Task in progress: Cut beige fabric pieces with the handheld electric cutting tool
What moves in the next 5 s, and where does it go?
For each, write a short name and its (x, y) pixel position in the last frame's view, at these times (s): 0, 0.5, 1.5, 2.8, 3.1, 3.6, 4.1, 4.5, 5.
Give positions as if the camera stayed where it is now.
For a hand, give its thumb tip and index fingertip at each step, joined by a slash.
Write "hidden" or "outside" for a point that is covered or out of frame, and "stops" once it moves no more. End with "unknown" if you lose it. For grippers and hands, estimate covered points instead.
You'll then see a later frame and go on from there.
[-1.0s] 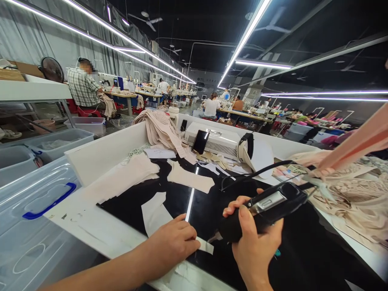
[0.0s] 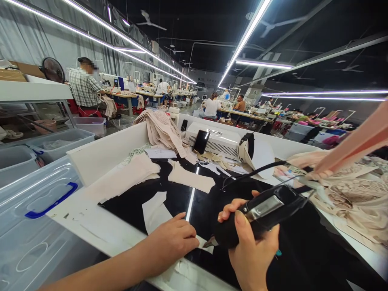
black handheld electric cutter: (264, 213) (267, 216) (269, 227) (269, 227) (269, 228) (271, 229) (263, 211) (261, 209) (252, 202)
beige fabric piece: (184, 257) (184, 256) (181, 245) (182, 233) (184, 235) (185, 238) stops
white paper pattern template: (158, 216) (158, 215) (162, 210) (165, 208) stops
left hand: (190, 240)/(196, 248) (183, 237)/(195, 241) (178, 230)/(190, 230) (187, 238)/(195, 235) (189, 245)/(198, 240) (191, 249)/(200, 243) (189, 255)/(202, 244) (190, 252)/(202, 243) (187, 245)/(201, 243)
right hand: (235, 206)/(254, 195) (238, 209)/(258, 199) (236, 215)/(262, 208) (232, 218)/(252, 222) (233, 218)/(252, 221) (236, 219)/(262, 213) (232, 201)/(259, 195) (230, 201)/(255, 194) (226, 195)/(246, 188)

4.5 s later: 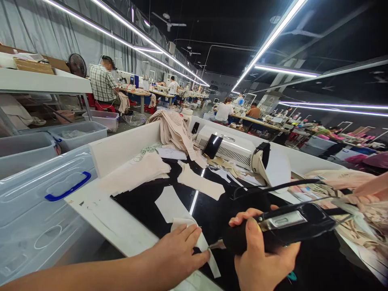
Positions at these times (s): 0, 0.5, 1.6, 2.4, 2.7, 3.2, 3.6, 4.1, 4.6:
black handheld electric cutter: (281, 226) (271, 217) (267, 222) (258, 208) (277, 216) (285, 234) (284, 234) (280, 236) (281, 238)
beige fabric piece: (194, 244) (192, 243) (189, 248) (185, 249) (184, 259) (181, 243) (185, 248) (183, 262) (184, 269)
white paper pattern template: (173, 209) (172, 209) (175, 209) (174, 208) (175, 209) (151, 219) (149, 222) (153, 226) (152, 225)
left hand: (194, 258)/(208, 250) (191, 250)/(206, 250) (195, 259)/(199, 250) (190, 263)/(198, 249) (184, 245)/(196, 242) (173, 240)/(175, 242) (178, 237)/(181, 247) (198, 257)/(199, 265) (195, 252)/(203, 256)
right hand: (246, 212)/(274, 208) (241, 205)/(264, 202) (238, 210)/(255, 211) (233, 201)/(245, 205) (246, 207)/(259, 211) (251, 222)/(270, 211) (248, 221)/(270, 214) (244, 222)/(266, 216) (244, 222)/(266, 215)

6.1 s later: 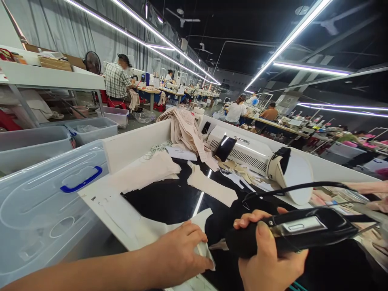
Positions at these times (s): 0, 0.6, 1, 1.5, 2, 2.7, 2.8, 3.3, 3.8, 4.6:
black handheld electric cutter: (295, 231) (296, 233) (301, 241) (305, 246) (297, 235) (291, 231) (295, 236) (289, 236) (288, 234) (283, 227)
beige fabric piece: (198, 259) (200, 259) (202, 262) (202, 263) (197, 269) (201, 264) (201, 265) (181, 263) (183, 266) (187, 267)
white paper pattern template: (164, 230) (169, 232) (191, 229) (195, 225) (199, 224) (198, 227) (197, 227) (199, 222) stops
left hand: (207, 262)/(214, 267) (206, 263)/(214, 265) (208, 284)/(212, 265) (204, 265)/(203, 263) (204, 273)/(205, 265) (208, 282)/(209, 266) (208, 279)/(206, 266) (199, 239)/(200, 242) (191, 257)/(200, 250) (190, 268)/(201, 254)
right hand: (254, 215)/(283, 210) (255, 217)/(283, 212) (258, 223)/(286, 218) (259, 228)/(287, 223) (255, 219)/(282, 213) (249, 214)/(274, 209) (251, 218)/(277, 213) (251, 222)/(272, 217) (248, 221)/(262, 226) (248, 214)/(264, 215)

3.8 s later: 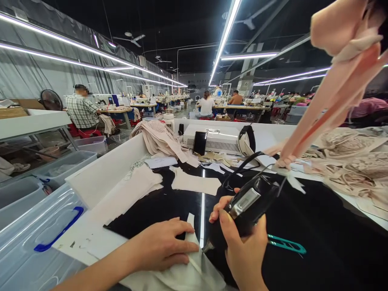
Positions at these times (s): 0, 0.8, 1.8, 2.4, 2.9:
black handheld electric cutter: (249, 204) (245, 200) (240, 190) (245, 185) (265, 185)
beige fabric piece: (185, 276) (190, 275) (191, 272) (188, 272) (198, 276)
left hand: (190, 263)/(198, 251) (192, 275)/(201, 255) (193, 276)/(202, 255) (193, 258)/(203, 242) (209, 266)/(210, 256)
right hand: (219, 206)/(231, 205) (218, 200)/(232, 195) (213, 191)/(225, 187) (219, 188)/(233, 187) (240, 206)/(254, 183)

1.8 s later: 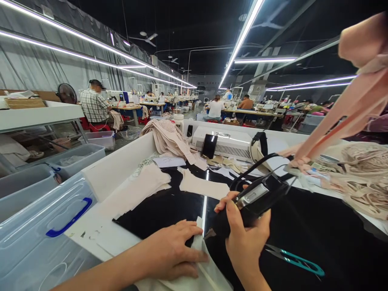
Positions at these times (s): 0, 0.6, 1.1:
black handheld electric cutter: (258, 199) (264, 194) (284, 196)
beige fabric piece: (197, 277) (194, 277) (204, 282)
left hand: (199, 281)/(208, 261) (200, 263)/(211, 248) (216, 273)/(217, 263)
right hand: (227, 197)/(240, 194) (235, 195)/(249, 195) (254, 215)/(270, 192)

